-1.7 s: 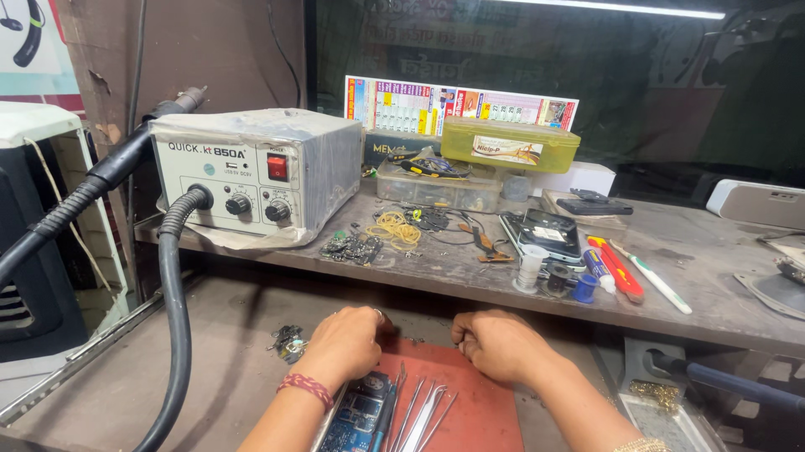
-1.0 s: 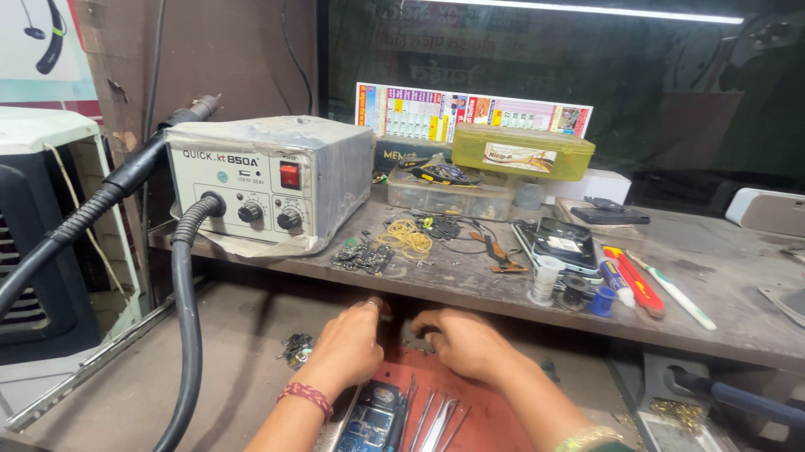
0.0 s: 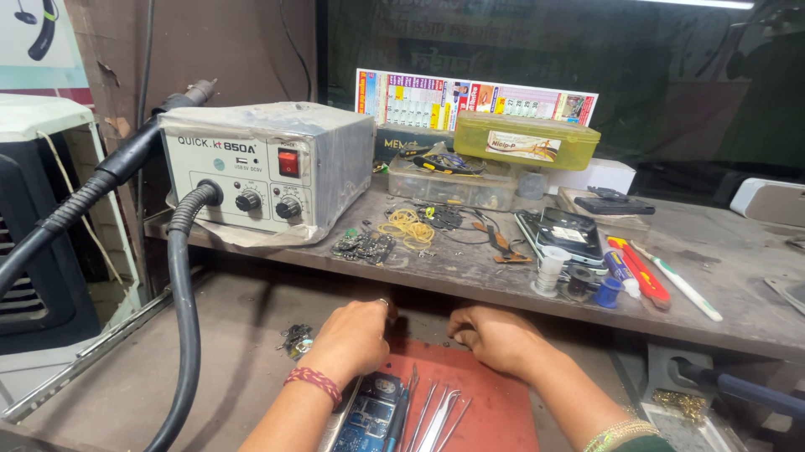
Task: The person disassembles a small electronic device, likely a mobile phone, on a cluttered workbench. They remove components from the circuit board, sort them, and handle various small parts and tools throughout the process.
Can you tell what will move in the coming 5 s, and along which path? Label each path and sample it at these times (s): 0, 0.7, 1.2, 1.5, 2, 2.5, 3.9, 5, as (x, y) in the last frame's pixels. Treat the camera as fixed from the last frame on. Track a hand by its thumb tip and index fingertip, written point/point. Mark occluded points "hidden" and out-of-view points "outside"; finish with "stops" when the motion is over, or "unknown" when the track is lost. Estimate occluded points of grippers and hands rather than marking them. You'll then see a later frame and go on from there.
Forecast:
small blue circuit board piece: (558, 373) (558, 373) (558, 373) (558, 373) (558, 373) (558, 373) (558, 373) (583, 426)
left hand: (371, 338)/(382, 319) (378, 348)/(386, 345) (383, 351)/(387, 346) (384, 363)/(390, 350) (390, 365)/(392, 355) (447, 341)/(464, 324) (539, 394)/(558, 391) (542, 407)/(572, 383)
right hand: (464, 339)/(456, 333) (467, 347)/(465, 340) (415, 332)/(412, 325) (464, 345)/(466, 340) (529, 359)/(534, 361) (480, 333)/(474, 315) (592, 378)/(569, 375) (619, 423)/(589, 413)

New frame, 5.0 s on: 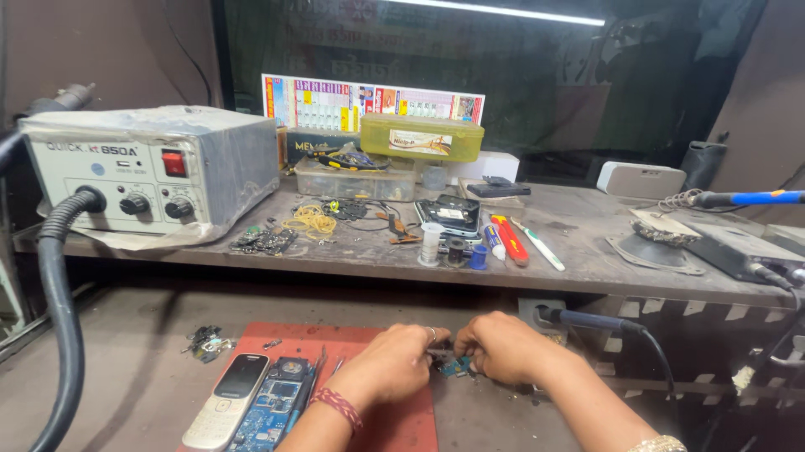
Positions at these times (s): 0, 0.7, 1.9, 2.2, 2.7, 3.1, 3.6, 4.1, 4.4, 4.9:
small blue circuit board piece: (458, 365) (443, 338) (318, 212) (284, 209) (251, 211) (253, 218) stops
left hand: (421, 354)/(447, 332) (438, 350)/(438, 336) (248, 217)/(265, 198) (186, 217)/(206, 196) (198, 219)/(213, 206) (203, 224)/(218, 212) (207, 246)/(221, 228) (249, 305)/(246, 306) (262, 324)/(265, 321) (253, 334)/(264, 334)
right hand: (485, 358)/(465, 356) (460, 335)/(452, 326) (342, 212)/(338, 200) (312, 218)/(303, 212) (272, 208)/(266, 204) (268, 207)/(264, 203) (280, 229)/(263, 224) (296, 312)/(280, 309) (331, 335)/(322, 328) (331, 341)/(324, 337)

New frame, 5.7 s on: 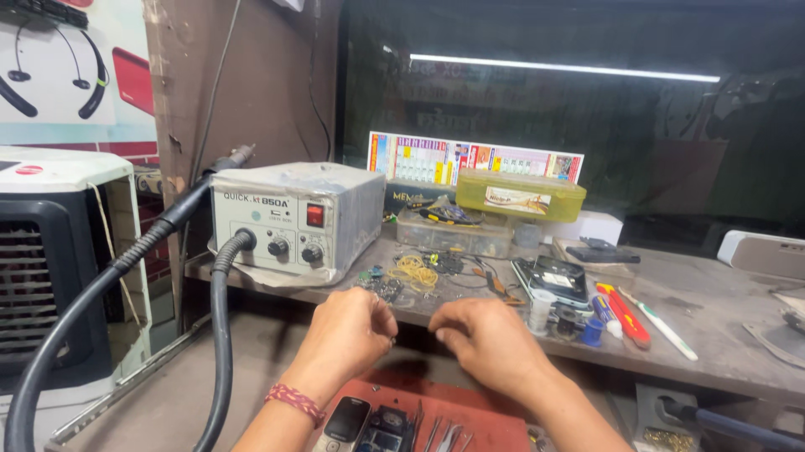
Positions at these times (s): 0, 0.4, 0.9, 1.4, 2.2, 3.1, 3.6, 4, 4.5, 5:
left hand: (378, 338)/(389, 334) (409, 292)/(417, 289) (409, 285)/(419, 281) (414, 273)/(413, 270) (427, 271)/(424, 269) (416, 301)/(423, 295) (372, 365)/(380, 361) (363, 369)/(363, 366) (410, 336)/(408, 338) (448, 274)/(445, 276)
right hand: (443, 335)/(433, 326) (474, 302)/(463, 294) (476, 300)/(465, 299) (477, 302)/(466, 301) (479, 302)/(468, 301) (478, 313)/(464, 307) (460, 354)/(448, 337) (450, 370)/(437, 360) (450, 334)/(439, 322) (466, 278)/(458, 269)

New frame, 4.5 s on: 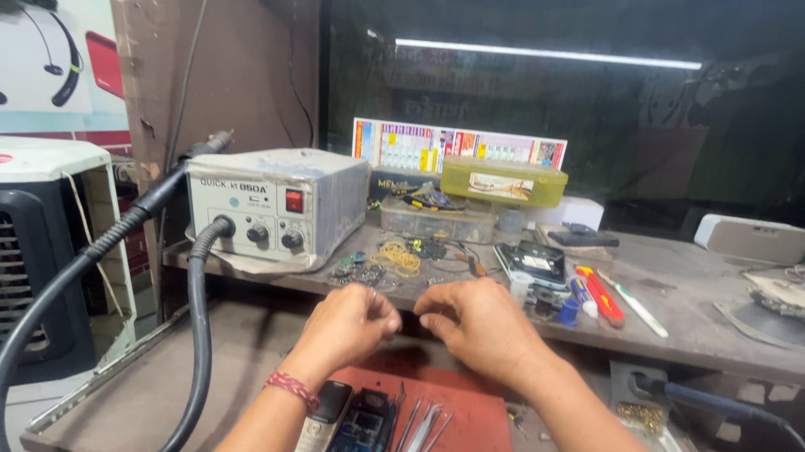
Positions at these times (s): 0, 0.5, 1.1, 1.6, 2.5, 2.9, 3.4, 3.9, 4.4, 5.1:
left hand: (392, 325)/(390, 326) (429, 263)/(426, 265) (413, 275)/(415, 266) (409, 298)/(426, 288) (408, 291)/(420, 283) (405, 294)/(419, 284) (405, 295)/(414, 283) (406, 295)/(421, 275) stops
right hand: (430, 321)/(420, 310) (446, 267)/(439, 259) (460, 277)/(451, 271) (467, 282)/(447, 279) (461, 272)/(444, 267) (463, 270)/(440, 266) (449, 276)/(440, 269) (465, 264)/(451, 265) (465, 264)/(446, 261) (475, 267)/(461, 269)

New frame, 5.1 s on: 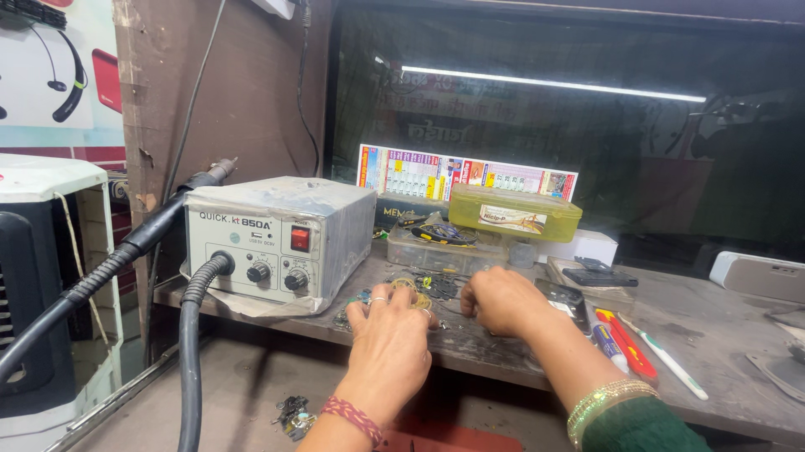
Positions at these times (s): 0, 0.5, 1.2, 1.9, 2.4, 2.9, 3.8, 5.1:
left hand: (412, 345)/(433, 325) (414, 353)/(436, 326) (420, 361)/(447, 340) (378, 426)/(388, 426) (378, 441)/(383, 429) (379, 428)/(385, 425) outside outside
right hand: (488, 314)/(472, 315) (466, 326)/(458, 321) (498, 330)/(481, 327) (459, 449)/(446, 441) (441, 442)/(429, 439) (444, 446)/(431, 446) outside/(556, 449) outside

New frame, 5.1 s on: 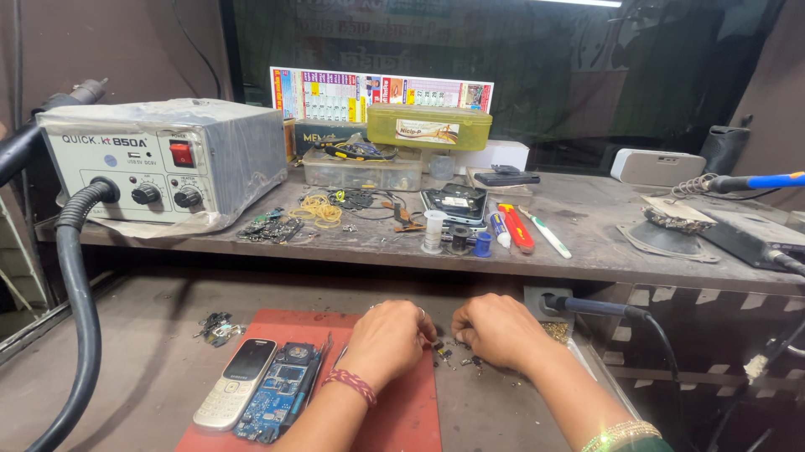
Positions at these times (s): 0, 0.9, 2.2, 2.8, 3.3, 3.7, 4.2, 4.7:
left hand: (421, 339)/(433, 339) (433, 340)/(435, 337) (438, 340)/(436, 339) (436, 337)/(439, 332) (443, 349)/(438, 341) (441, 338)/(432, 340) (431, 336)/(430, 336) (426, 327)/(426, 335)
right hand: (464, 337)/(460, 333) (465, 332)/(464, 329) (457, 333)/(458, 331) (462, 334)/(461, 330) (458, 332)/(457, 330) (454, 331)/(454, 328) (454, 359)/(456, 350) (461, 343)/(451, 330)

